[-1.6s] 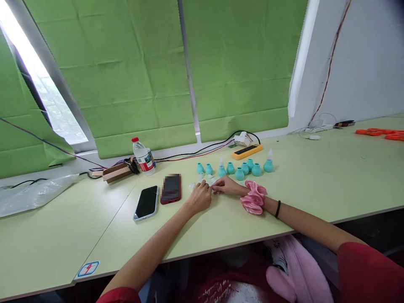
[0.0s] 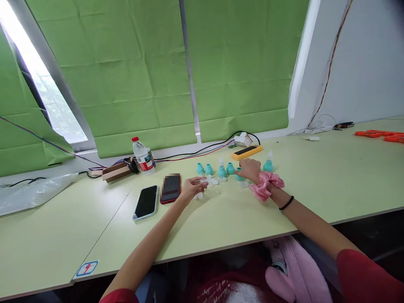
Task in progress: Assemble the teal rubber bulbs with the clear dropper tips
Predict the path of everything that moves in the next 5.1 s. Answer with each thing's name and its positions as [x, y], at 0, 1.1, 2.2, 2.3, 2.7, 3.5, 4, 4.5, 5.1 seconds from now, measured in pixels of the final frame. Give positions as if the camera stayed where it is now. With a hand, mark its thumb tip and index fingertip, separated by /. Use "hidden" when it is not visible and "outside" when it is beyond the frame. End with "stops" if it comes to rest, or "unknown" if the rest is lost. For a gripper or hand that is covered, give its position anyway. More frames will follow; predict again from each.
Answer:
teal rubber bulb: [240, 176] [205, 188] [201, 189] [198, 187] [200, 184] stops
clear dropper tip: [203, 181] [201, 179] [216, 175] [214, 178] [213, 180] [212, 187] [213, 187] stops
left hand: [207, 184]/[207, 180] [201, 178]/[203, 185] [200, 176]/[204, 185] [198, 178]/[201, 183] [200, 179]/[202, 179] [207, 180]/[205, 187] [211, 188]/[208, 184] [213, 195]/[210, 186] [213, 190]/[210, 185]
right hand: [235, 170]/[240, 168] [204, 193]/[207, 186] [214, 175]/[214, 172] [213, 177]/[211, 173] [212, 180]/[211, 175] [208, 193]/[214, 194] [210, 183]/[218, 191] [209, 185]/[217, 194] [211, 179]/[218, 191]

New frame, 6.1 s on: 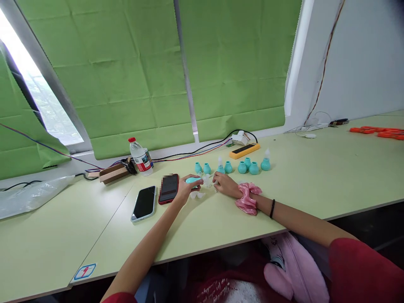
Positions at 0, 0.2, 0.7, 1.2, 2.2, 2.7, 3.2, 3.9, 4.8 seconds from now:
teal rubber bulb: [193, 180] [193, 181] [191, 180] [193, 182] [195, 183] [195, 182] [225, 173] [230, 168] [233, 171]
clear dropper tip: [205, 180] [206, 181] [205, 180] [206, 181] [209, 183] [208, 180] [226, 161] hidden [235, 162]
small clear nozzle cap: [215, 183] [217, 182] [214, 176] [211, 180] [212, 183] [212, 179] [228, 156] hidden [235, 158]
left hand: [203, 181]/[200, 179] [203, 183]/[201, 180] [202, 182]/[199, 179] [203, 184]/[200, 180] [206, 186]/[203, 181] [206, 182]/[202, 179] [201, 179]/[202, 179] [207, 188]/[207, 180] [207, 181]/[207, 177]
right hand: [216, 184]/[213, 184] [218, 184]/[217, 183] [214, 179]/[215, 173] [213, 186]/[208, 178] [213, 184]/[208, 179] [212, 178]/[208, 175] [224, 158]/[223, 160] [224, 164]/[223, 157] [236, 188]/[226, 179]

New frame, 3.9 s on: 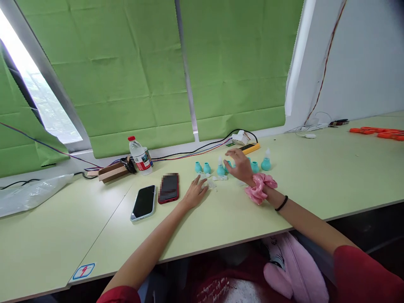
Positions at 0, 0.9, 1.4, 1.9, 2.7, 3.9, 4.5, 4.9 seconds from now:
left hand: [208, 188]/[208, 179] [207, 181]/[207, 176] [205, 178]/[206, 173] [200, 181]/[205, 179] [203, 187]/[206, 182] [201, 179]/[201, 179] [205, 184]/[204, 184] [204, 189]/[205, 190]
right hand: [225, 163]/[224, 157] [236, 188]/[226, 178] [212, 192]/[206, 179] [212, 187]/[206, 182] [214, 186]/[210, 183] [207, 194]/[204, 193] [211, 190]/[206, 190] [205, 223]/[201, 212]

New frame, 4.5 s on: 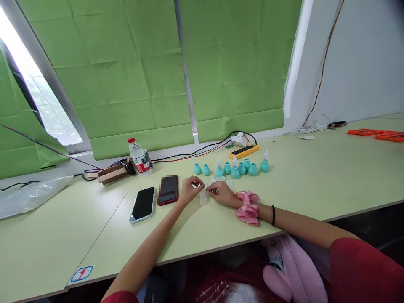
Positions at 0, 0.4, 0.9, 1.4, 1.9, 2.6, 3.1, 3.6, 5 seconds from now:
clear dropper tip: [208, 191] [208, 189] [208, 186] [210, 185] [209, 185] [210, 184] [211, 181] [211, 181] [200, 181]
left hand: [204, 185]/[203, 186] [203, 191]/[204, 192] [205, 188]/[205, 185] [207, 187]/[206, 185] [207, 187]/[208, 183] [206, 189]/[211, 179] [205, 189]/[210, 175] [203, 190]/[211, 175] [204, 180]/[205, 178]
right hand: [210, 191]/[205, 191] [204, 225]/[200, 214] [206, 188]/[209, 192] [209, 187]/[205, 181] [210, 186]/[206, 183] [210, 185]/[206, 179] [210, 183]/[205, 176] [209, 184]/[205, 177] [251, 144]/[251, 147]

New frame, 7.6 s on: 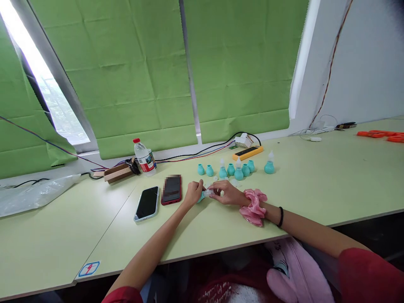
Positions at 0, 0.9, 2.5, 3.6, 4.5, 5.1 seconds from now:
teal rubber bulb: [201, 195] [204, 193] [206, 188] [202, 188] [203, 185] [201, 183]
clear dropper tip: [209, 193] [210, 192] [217, 186] [214, 189] [215, 185] [213, 181]
left hand: [203, 180]/[207, 193] [203, 179]/[207, 190] [215, 193]/[213, 184] [210, 194]/[208, 192] [214, 190]/[211, 184] [210, 185]/[208, 181]
right hand: [210, 197]/[207, 193] [209, 195]/[209, 194] [216, 184]/[217, 187] [214, 193]/[210, 189] [214, 187]/[211, 186] [215, 177]/[213, 172]

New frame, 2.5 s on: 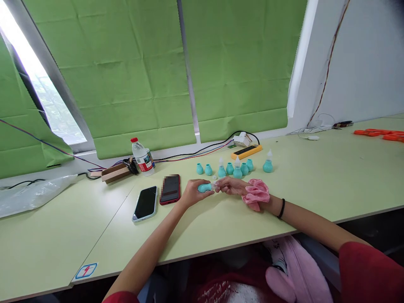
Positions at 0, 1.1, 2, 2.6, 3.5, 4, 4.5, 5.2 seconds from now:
clear dropper tip: [216, 186] [213, 189] [214, 184] [211, 181] [208, 181] [210, 181] [212, 180] [214, 180]
left hand: [213, 192]/[211, 184] [209, 194]/[207, 192] [213, 190]/[210, 184] [209, 185]/[207, 180] [207, 182]/[207, 182] [209, 184]/[211, 184] stops
right hand: [215, 183]/[215, 187] [213, 193]/[209, 189] [212, 186]/[209, 185] [214, 176]/[212, 171] [214, 178]/[212, 177] [216, 180]/[212, 178] [216, 177]/[214, 179] [217, 174]/[217, 178]

